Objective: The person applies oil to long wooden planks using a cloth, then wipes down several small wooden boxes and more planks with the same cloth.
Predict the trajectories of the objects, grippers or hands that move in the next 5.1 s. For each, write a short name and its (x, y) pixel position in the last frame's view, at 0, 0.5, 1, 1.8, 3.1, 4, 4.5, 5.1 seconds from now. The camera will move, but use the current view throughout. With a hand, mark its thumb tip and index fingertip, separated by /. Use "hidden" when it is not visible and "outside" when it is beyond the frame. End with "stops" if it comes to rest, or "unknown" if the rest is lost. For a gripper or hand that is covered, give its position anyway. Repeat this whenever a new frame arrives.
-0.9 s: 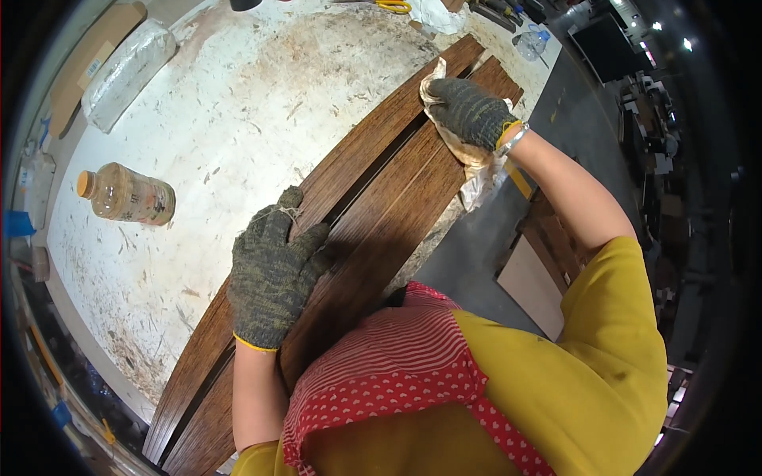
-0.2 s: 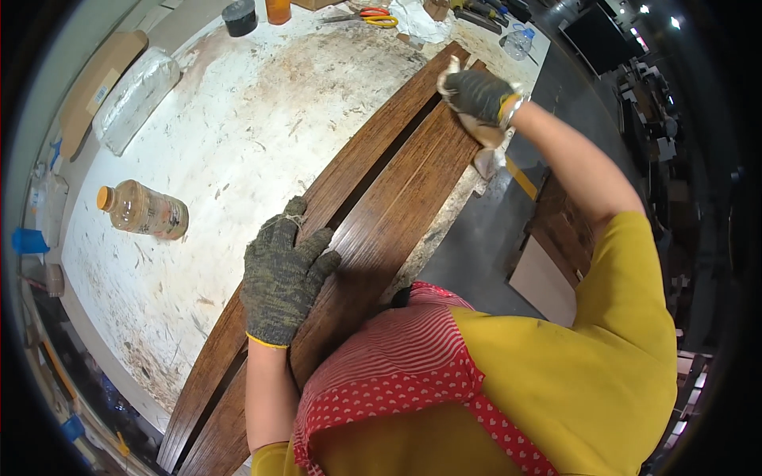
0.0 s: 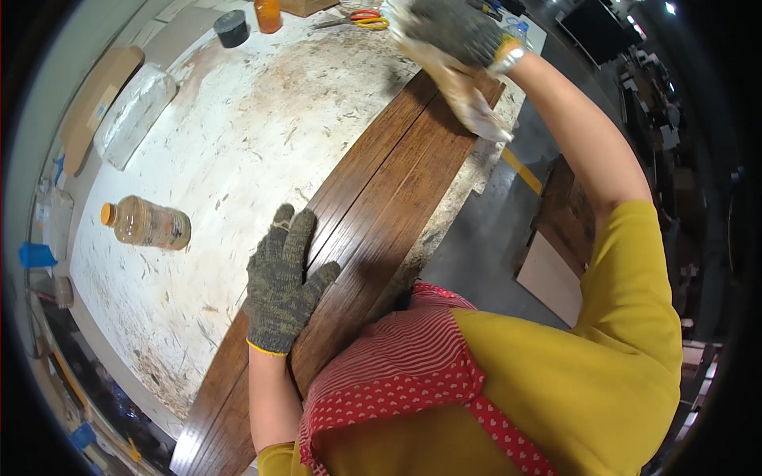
stained white cloth: (456, 81) (323, 102) (323, 102) (323, 102) (323, 102) (323, 102) (230, 199) (201, 436)
wider bundle of long wooden planks: (355, 256) (335, 279) (321, 294) (282, 289) (293, 324) (314, 313) (284, 375) (259, 374)
narrower bundle of long wooden planks: (319, 214) (296, 253) (280, 269) (242, 244) (248, 304) (270, 286) (270, 286) (214, 334)
left hand: (332, 268)/(305, 220) (301, 296)/(254, 267) (286, 292)/(245, 285) (298, 361)/(285, 344) (277, 342)/(265, 330) (276, 378)/(272, 346) (267, 475)/outside (201, 445)/(184, 449)
right hand: (420, 45)/(409, 35) (495, 66)/(487, 51) (474, 72)/(466, 66) (455, 49)/(446, 44) (370, 189)/(342, 168) (324, 79)/(316, 42) (248, 164)/(216, 148) (246, 434)/(234, 435)

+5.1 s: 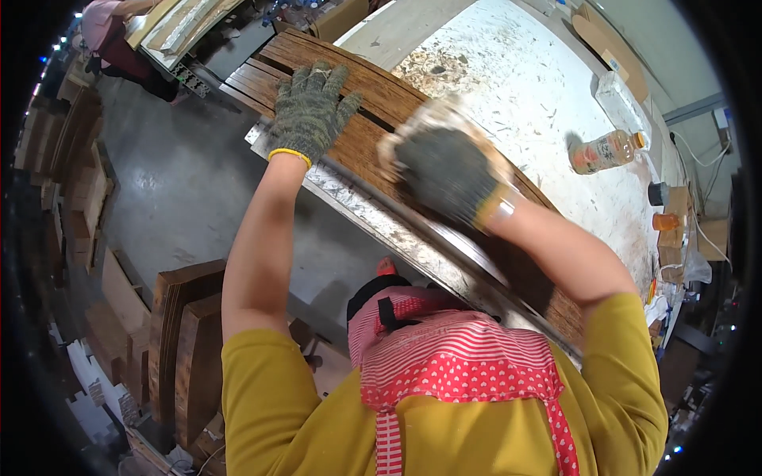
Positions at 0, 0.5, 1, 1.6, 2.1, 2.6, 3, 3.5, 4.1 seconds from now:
stained white cloth: (438, 129) (434, 128) (471, 157) (389, 116) (634, 259) (627, 250) stops
wider bundle of long wooden planks: (446, 208) (447, 202) (445, 204) (444, 197) (482, 245) (477, 220) (480, 210) (471, 277) (429, 280)
narrower bundle of long wooden planks: (474, 161) (471, 153) (471, 155) (474, 152) (524, 207) stops
left hand: (354, 99)/(338, 68) (357, 99)/(341, 68) (359, 100)/(342, 67) (355, 98)/(341, 68) (318, 96)/(304, 78) (504, 292)/(513, 275) (515, 240)/(508, 228) (492, 296)/(495, 274) (480, 323)/(487, 308)
right hand: (421, 189)/(418, 172) (411, 173)/(405, 162) (444, 199)/(435, 179) (400, 180)/(383, 155) (624, 248)/(626, 236) (562, 300)/(568, 274) (549, 297)/(554, 275) (560, 325)/(563, 297) (495, 297)/(477, 291)

